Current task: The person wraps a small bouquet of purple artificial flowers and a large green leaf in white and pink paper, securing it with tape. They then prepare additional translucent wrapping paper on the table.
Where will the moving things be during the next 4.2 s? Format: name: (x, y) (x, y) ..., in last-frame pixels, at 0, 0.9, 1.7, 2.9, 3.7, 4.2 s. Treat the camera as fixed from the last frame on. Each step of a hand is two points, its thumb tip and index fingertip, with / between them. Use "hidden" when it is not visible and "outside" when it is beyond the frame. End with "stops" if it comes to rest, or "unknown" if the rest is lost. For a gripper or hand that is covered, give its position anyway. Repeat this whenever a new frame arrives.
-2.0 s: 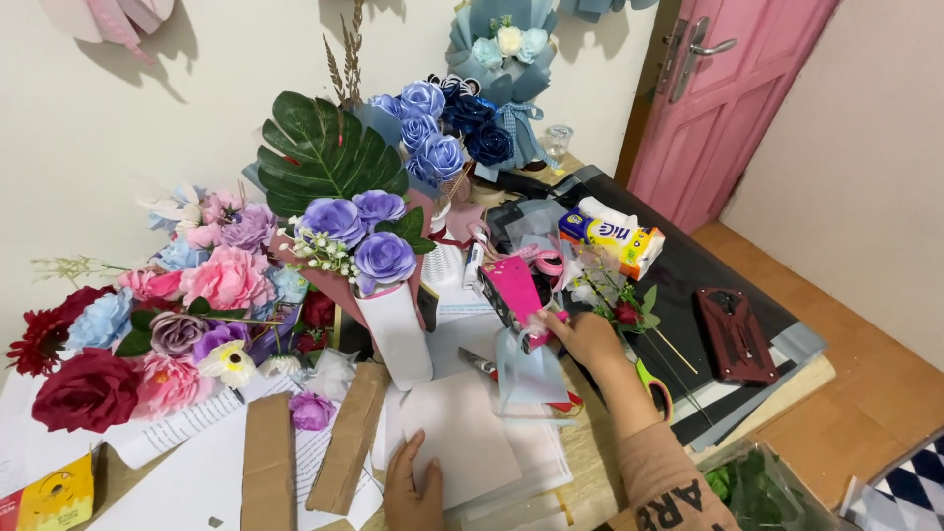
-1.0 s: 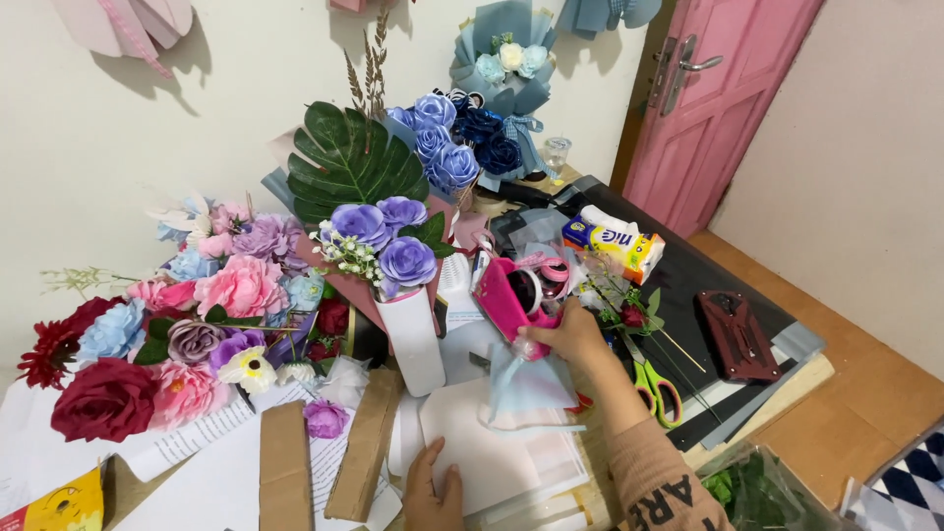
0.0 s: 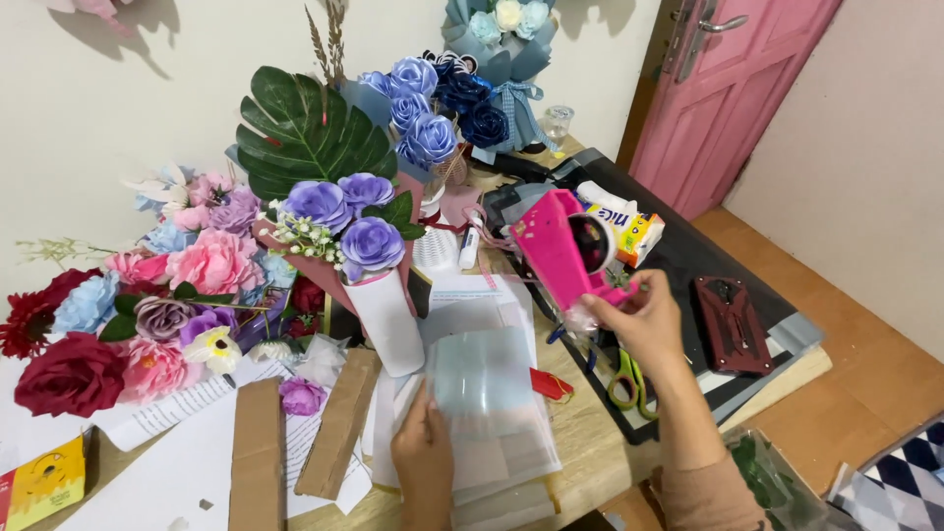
pink tape dispenser: (568, 258) (507, 403) (488, 404) stops
purple bouquet with large green leaf: (351, 239) (351, 239) (351, 239) (490, 224) (406, 210) (415, 206)
light blue translucent paper square: (479, 376) (442, 423) hidden hidden hidden hidden
left hand: (433, 414)/(427, 381) (444, 460)/(443, 427) (489, 460)/(503, 433) (534, 477)/(508, 428) (533, 445)/(508, 432) (534, 473)/(508, 426)
right hand: (588, 302)/(625, 291) (545, 449)/(566, 419) (512, 481)/(538, 461) (444, 300)/(454, 263) (415, 310)/(423, 232) (429, 314)/(440, 229)

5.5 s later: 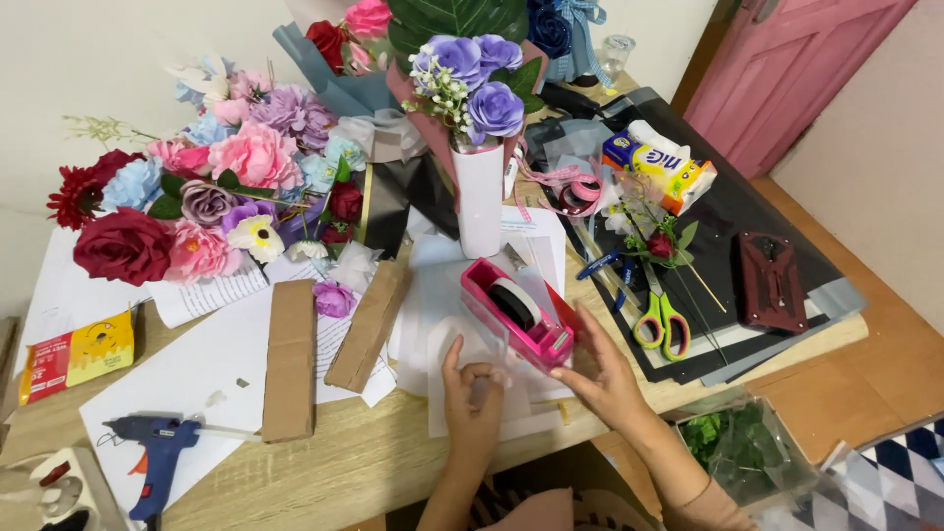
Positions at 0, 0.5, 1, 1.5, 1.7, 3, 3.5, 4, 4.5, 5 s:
pink tape dispenser: (518, 313) (527, 306) (527, 306) (527, 306) (527, 306) (527, 306) (527, 306) (527, 306) (547, 318) (595, 289)
pale pink paper square: (472, 361) (459, 380) stops
left hand: (501, 379)/(463, 336) (451, 393)/(442, 379) (389, 481)/(384, 470) (373, 498)/(358, 476) outside/(325, 508) outside unknown
right hand: (558, 367)/(577, 308) (501, 396)/(491, 382) (407, 474)/(398, 458) (402, 487)/(389, 466) outside (277, 515)/(276, 514) (258, 519)/(268, 516) (588, 402)/(611, 356) (587, 370)/(598, 319) (617, 347)/(639, 305)

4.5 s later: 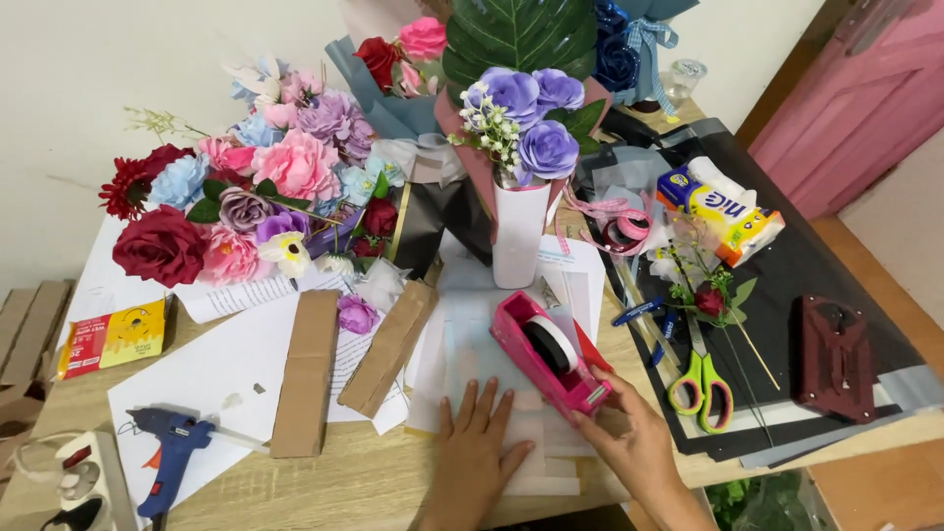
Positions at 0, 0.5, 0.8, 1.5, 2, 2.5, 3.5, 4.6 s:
pink tape dispenser: (549, 353) (602, 330) (613, 337) (651, 354) (624, 361) (627, 344) (622, 353) (622, 353)
large translucent gold-edged wrapping sheet: (509, 406) (509, 406) (509, 406) (509, 406) (504, 399) (503, 396) (460, 441) (443, 448)
light blue translucent paper square: (494, 369) (494, 369) (494, 369) (494, 369) (494, 369) (473, 349) (512, 371) (495, 396)
pale pink paper square: (525, 359) (525, 359) (525, 359) (525, 359) (525, 359) (525, 359) hidden (463, 357)
left hand: (531, 442)/(511, 391) (515, 435)/(490, 394) (508, 464)/(484, 416) (498, 482)/(483, 412) (451, 444)/(472, 416) (418, 400)/(428, 396) (446, 366)/(468, 349) (429, 419)/(392, 387)
right hand: (577, 419)/(597, 367) (613, 400)/(643, 358) (625, 411)/(657, 368) (676, 422)/(701, 385) (642, 426)/(672, 390) (630, 415)/(681, 367) (553, 386)/(536, 377) (486, 446)/(462, 381)

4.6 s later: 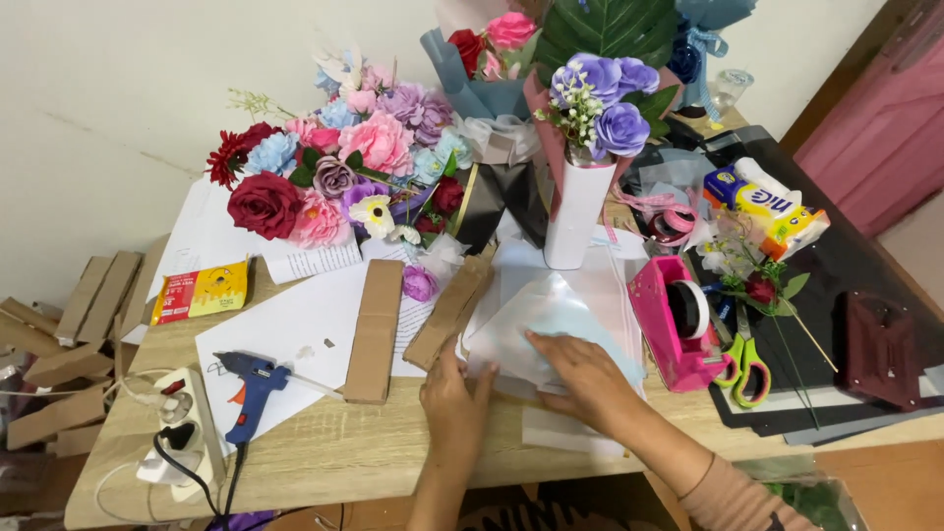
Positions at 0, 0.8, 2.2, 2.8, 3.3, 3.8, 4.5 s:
large translucent gold-edged wrapping sheet: (538, 354) (544, 412) (400, 417) (451, 419) (470, 427) (499, 413) (502, 396)
light blue translucent paper square: (568, 336) (575, 334) (568, 367) (603, 348) (603, 348) (603, 348) (638, 327)
pale pink paper square: (524, 317) (528, 307) (576, 306) (573, 291) stops
left hand: (492, 370)/(459, 339) (481, 432)/(465, 387) (305, 473)/(294, 441) (363, 476)/(365, 449) (409, 469)/(412, 449) (465, 456)/(449, 415) (523, 422)/(490, 375)
right hand: (545, 398)/(527, 333) (558, 390)/(536, 337) (549, 352)/(558, 310) (582, 351)/(583, 313) (558, 405)/(555, 361) (556, 365)/(560, 312) (596, 383)/(597, 364)

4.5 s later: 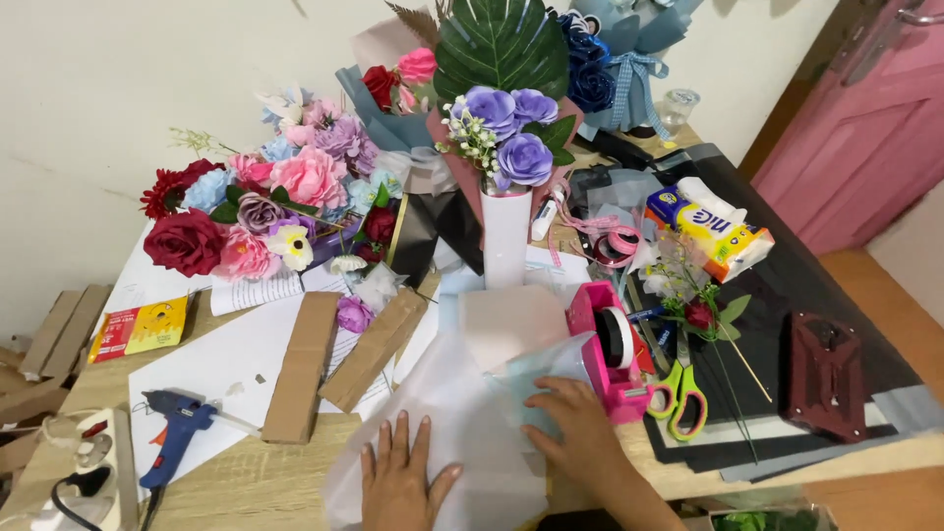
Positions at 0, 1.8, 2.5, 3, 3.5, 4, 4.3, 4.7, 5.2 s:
large translucent gold-edged wrapping sheet: (435, 442) (416, 358) (383, 366) (387, 388) (345, 406) stops
light blue translucent paper square: (546, 376) (518, 317) (479, 315) (435, 354) (420, 398) (371, 412) stops
pale pink paper square: (513, 324) (513, 324) (513, 324) (513, 324) (513, 324) (513, 324) (518, 319) (501, 306) (496, 305)
left hand: (458, 469)/(424, 420) (435, 432)/(411, 378) (422, 399)/(383, 337) (433, 474)/(409, 400) (457, 473)/(450, 416) (408, 489)/(406, 424) (405, 484)/(404, 422) (498, 498)/(492, 443) (474, 395)/(484, 353)
right hand: (525, 429)/(528, 408) (554, 375)/(559, 354) (535, 372)/(511, 352) (486, 405)/(461, 381) (476, 417)/(465, 391) (513, 422)/(510, 383) (546, 365)/(541, 345) (537, 318)/(536, 317) (535, 312)/(532, 311)

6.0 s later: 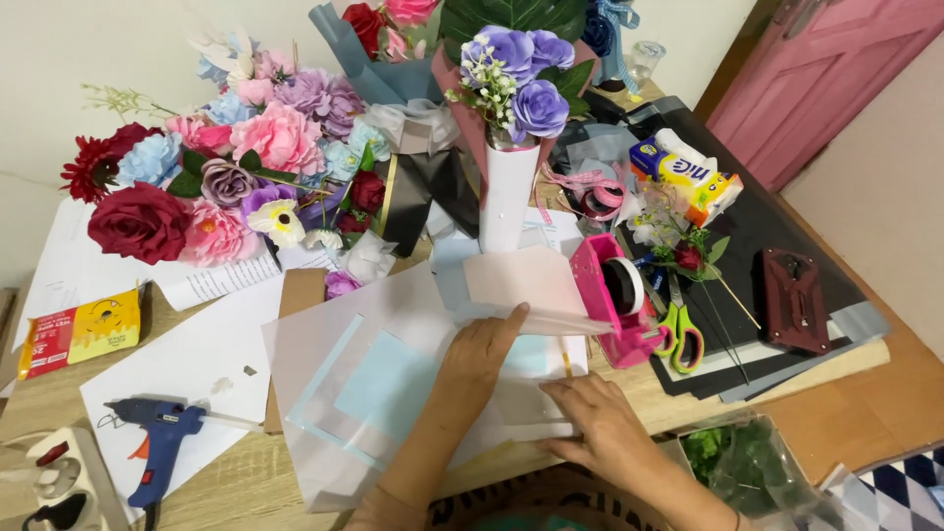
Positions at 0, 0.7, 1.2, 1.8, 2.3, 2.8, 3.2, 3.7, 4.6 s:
translucent gold-edged wrapping sheet: (531, 395) (650, 309) (687, 259) (508, 341) (515, 354) (504, 340) (516, 347) (496, 341) (514, 323)
left hand: (490, 335)/(519, 310) (496, 362)/(523, 321) (556, 352)/(559, 329) unknown
right hand: (540, 447)/(544, 385) (748, 268)/(754, 257) (736, 241)/(740, 224) (544, 369)/(543, 362) (520, 377)/(522, 350) (505, 443)/(474, 352) (535, 381)/(516, 373) (523, 392)/(534, 344) (559, 345)/(575, 305)

